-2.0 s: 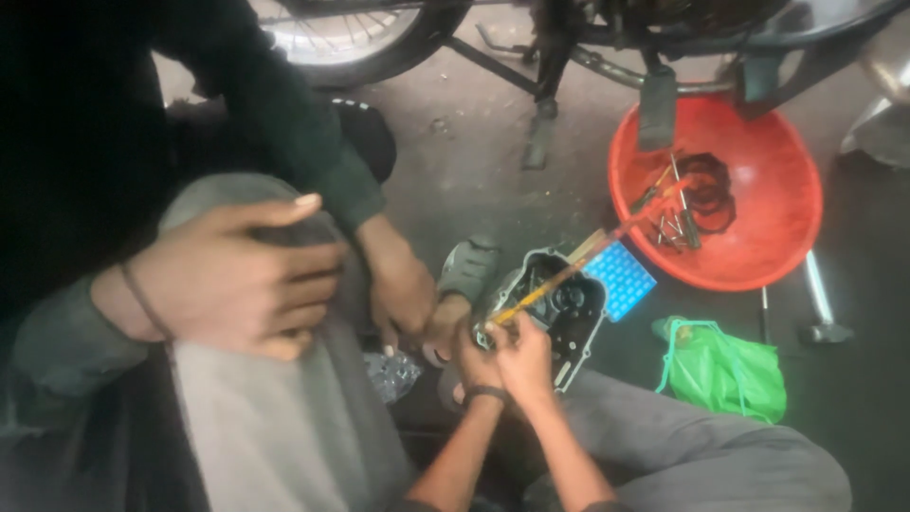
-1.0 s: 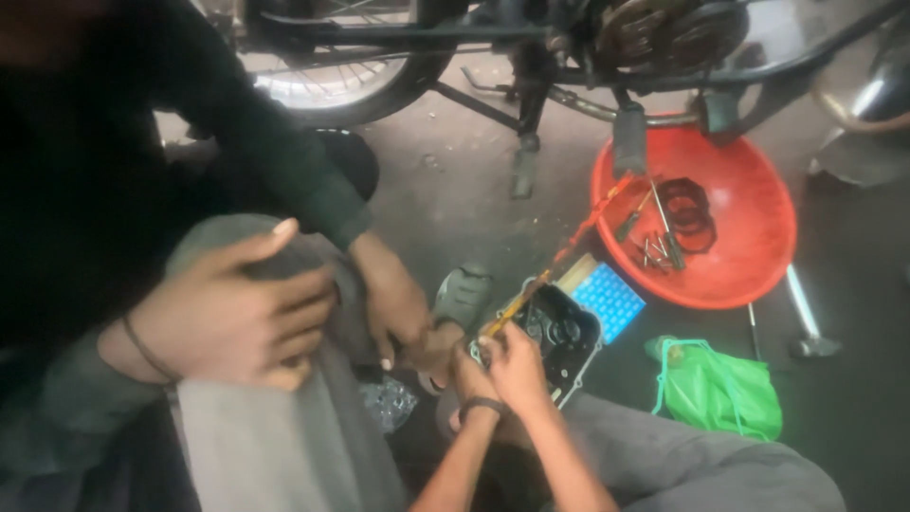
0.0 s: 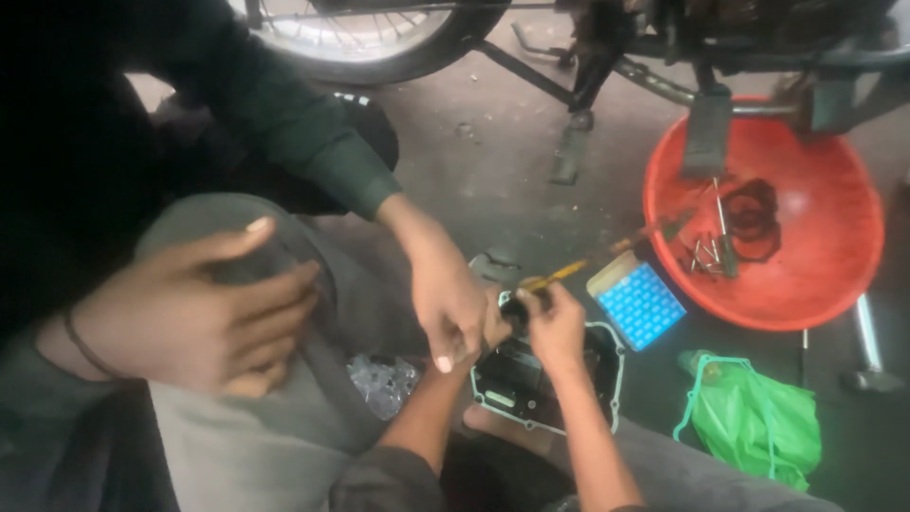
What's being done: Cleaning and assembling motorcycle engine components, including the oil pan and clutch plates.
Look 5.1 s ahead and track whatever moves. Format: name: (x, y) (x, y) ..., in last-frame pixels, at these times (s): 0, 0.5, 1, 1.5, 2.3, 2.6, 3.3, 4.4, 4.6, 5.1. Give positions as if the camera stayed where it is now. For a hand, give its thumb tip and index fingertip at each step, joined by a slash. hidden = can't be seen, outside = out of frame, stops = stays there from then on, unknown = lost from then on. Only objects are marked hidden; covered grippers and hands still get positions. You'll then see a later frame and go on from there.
yellow and orange hacksaw blade: (624, 243) (616, 206) (604, 199) (603, 201) (620, 209) stops
right hand: (524, 290)/(526, 283) (515, 287)/(520, 281) (511, 289)/(518, 284) stops

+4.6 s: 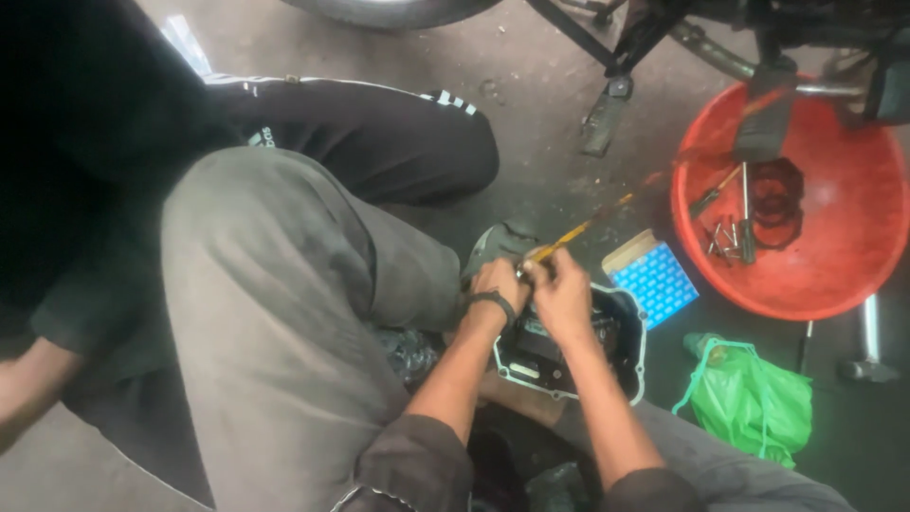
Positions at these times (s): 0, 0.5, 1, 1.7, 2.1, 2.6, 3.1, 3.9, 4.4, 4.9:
yellow and orange hacksaw blade: (653, 179) (660, 183) (667, 186) (654, 172) (652, 173) (639, 170) (655, 165) (679, 249) (784, 511) (757, 415)
right hand: (530, 263)/(538, 259) (532, 261)/(539, 258) (534, 259)/(544, 258) (531, 261)/(541, 258) (532, 261)/(542, 260) (529, 264)/(540, 261) (533, 257)/(541, 254) (591, 258)/(600, 254) (703, 402)/(713, 403) (604, 312)/(613, 304)

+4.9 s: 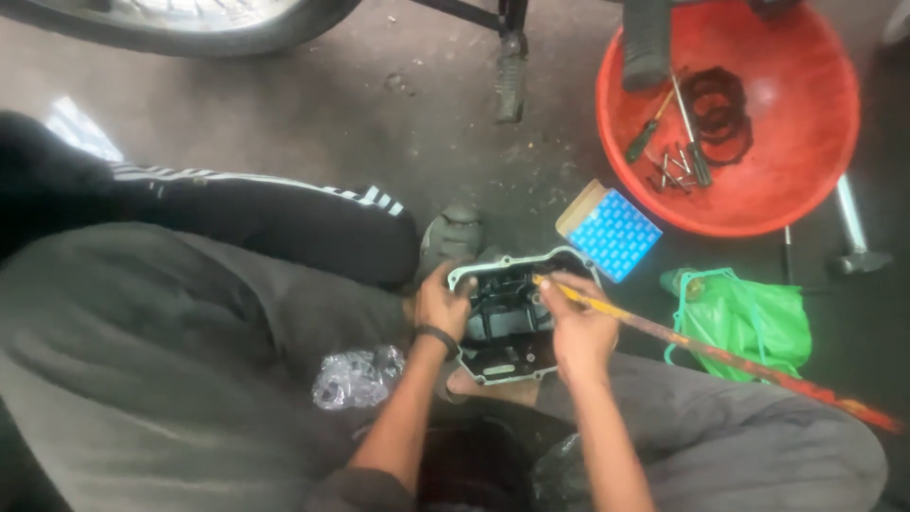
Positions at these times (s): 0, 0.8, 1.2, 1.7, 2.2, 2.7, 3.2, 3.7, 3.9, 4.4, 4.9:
yellow and orange hacksaw blade: (715, 353) (677, 348) (677, 336) (669, 313) (664, 298) (662, 304) (674, 299) (688, 302) (672, 292) (672, 270) (663, 265)
black engine cover with silver rim: (522, 316) (529, 311) (530, 307) stops
left hand: (473, 281)/(466, 260) (478, 276)/(462, 259) (476, 274)/(457, 266) (472, 274)/(455, 269) stops
right hand: (545, 285)/(555, 274) (513, 267)/(516, 260) (516, 265)/(519, 262) (515, 262)/(514, 262) (505, 259)/(507, 260) (510, 264)/(512, 267) (529, 256)/(529, 257) (549, 249)/(549, 247) (526, 250)/(527, 249) (528, 250)/(528, 254) (517, 252)/(516, 256)

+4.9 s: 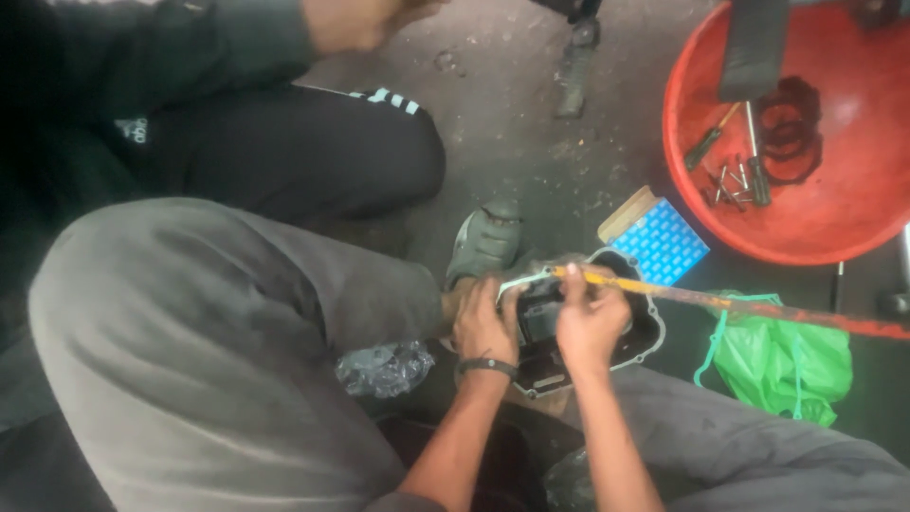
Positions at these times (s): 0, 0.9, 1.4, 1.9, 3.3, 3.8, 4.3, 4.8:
yellow and orange hacksaw blade: (737, 304) (749, 320) (749, 298) (753, 303) (756, 318) (744, 313) (731, 317) (715, 235)
right hand: (570, 269)/(568, 272) (585, 267)/(582, 268) (587, 265)/(584, 267) (589, 267)/(585, 273) (598, 265)/(596, 266) (578, 266)/(573, 272) (560, 269)/(558, 270) (558, 269)/(560, 265)

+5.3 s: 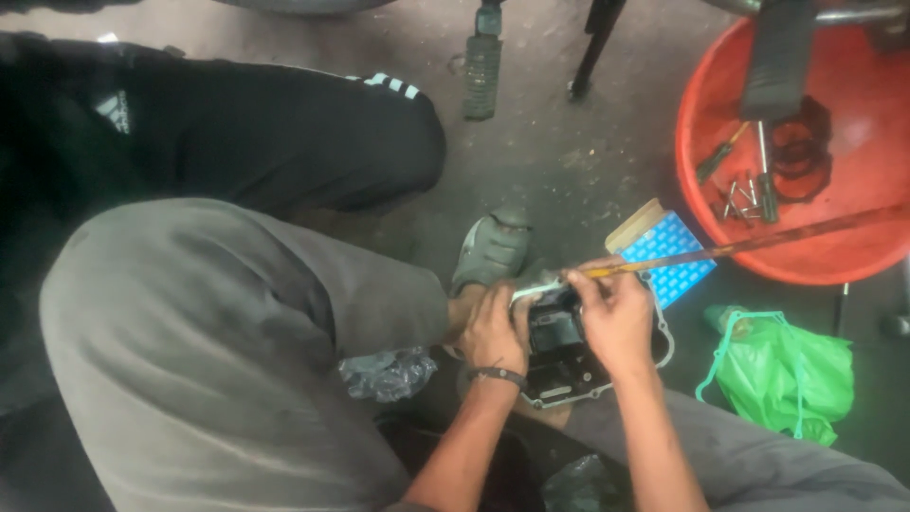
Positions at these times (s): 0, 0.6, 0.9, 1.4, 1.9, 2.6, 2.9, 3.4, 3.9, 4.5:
yellow and orange hacksaw blade: (742, 246) (751, 221) (749, 206) (760, 175) (705, 143) (724, 188) (718, 202) (749, 189) (746, 221) (732, 158)
right hand: (574, 274)/(582, 271) (570, 271)/(582, 269) (570, 265)/(587, 272) (569, 264)/(591, 269) (564, 258)/(589, 269) (573, 257)/(593, 269) (575, 259)/(590, 265) (575, 260)/(586, 269) (582, 257)/(592, 256) (574, 263)/(581, 265)

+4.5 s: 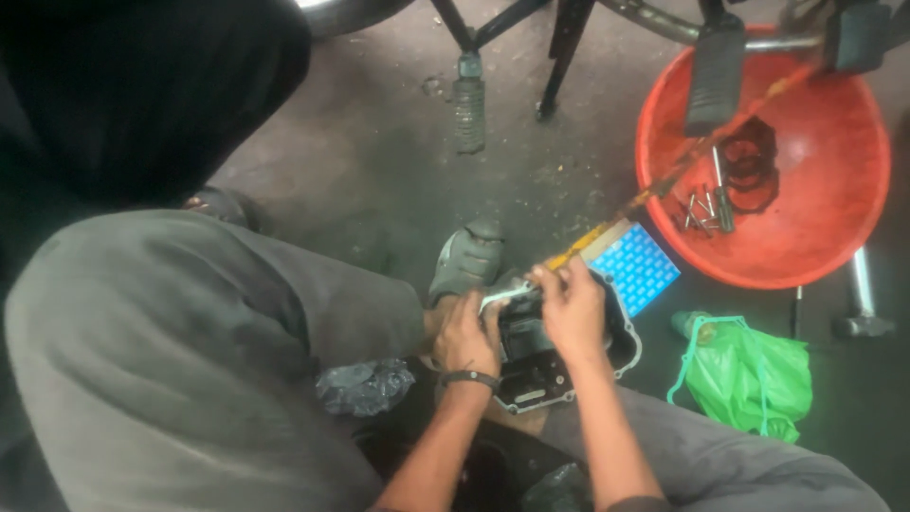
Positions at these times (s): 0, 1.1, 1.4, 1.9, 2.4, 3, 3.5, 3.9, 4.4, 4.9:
yellow and orange hacksaw blade: (680, 166) (682, 204) (704, 198) (689, 212) (696, 252) (678, 377) (647, 331) (662, 333) (636, 318) (652, 319)
black engine cover with silver rim: (556, 341) (557, 341) (557, 341) (555, 341) (558, 337) (545, 328) (542, 318) (548, 328) stops
left hand: (497, 302)/(480, 294) (496, 304)/(479, 295) (495, 305)/(478, 292) (496, 302)/(480, 294) (498, 301)/(481, 292) (473, 335)/(465, 318) (485, 332)/(475, 292) (504, 323)/(479, 298) (509, 325)/(485, 288) (509, 319)/(484, 284)
right hand: (541, 268)/(548, 270) (544, 269)/(554, 278) (542, 269)/(551, 271) (543, 272)/(551, 271) (554, 276)/(557, 273) (524, 302)/(529, 304) (536, 318)/(545, 313) (513, 326)/(519, 316) (515, 317)/(516, 308) (527, 315)/(525, 310)

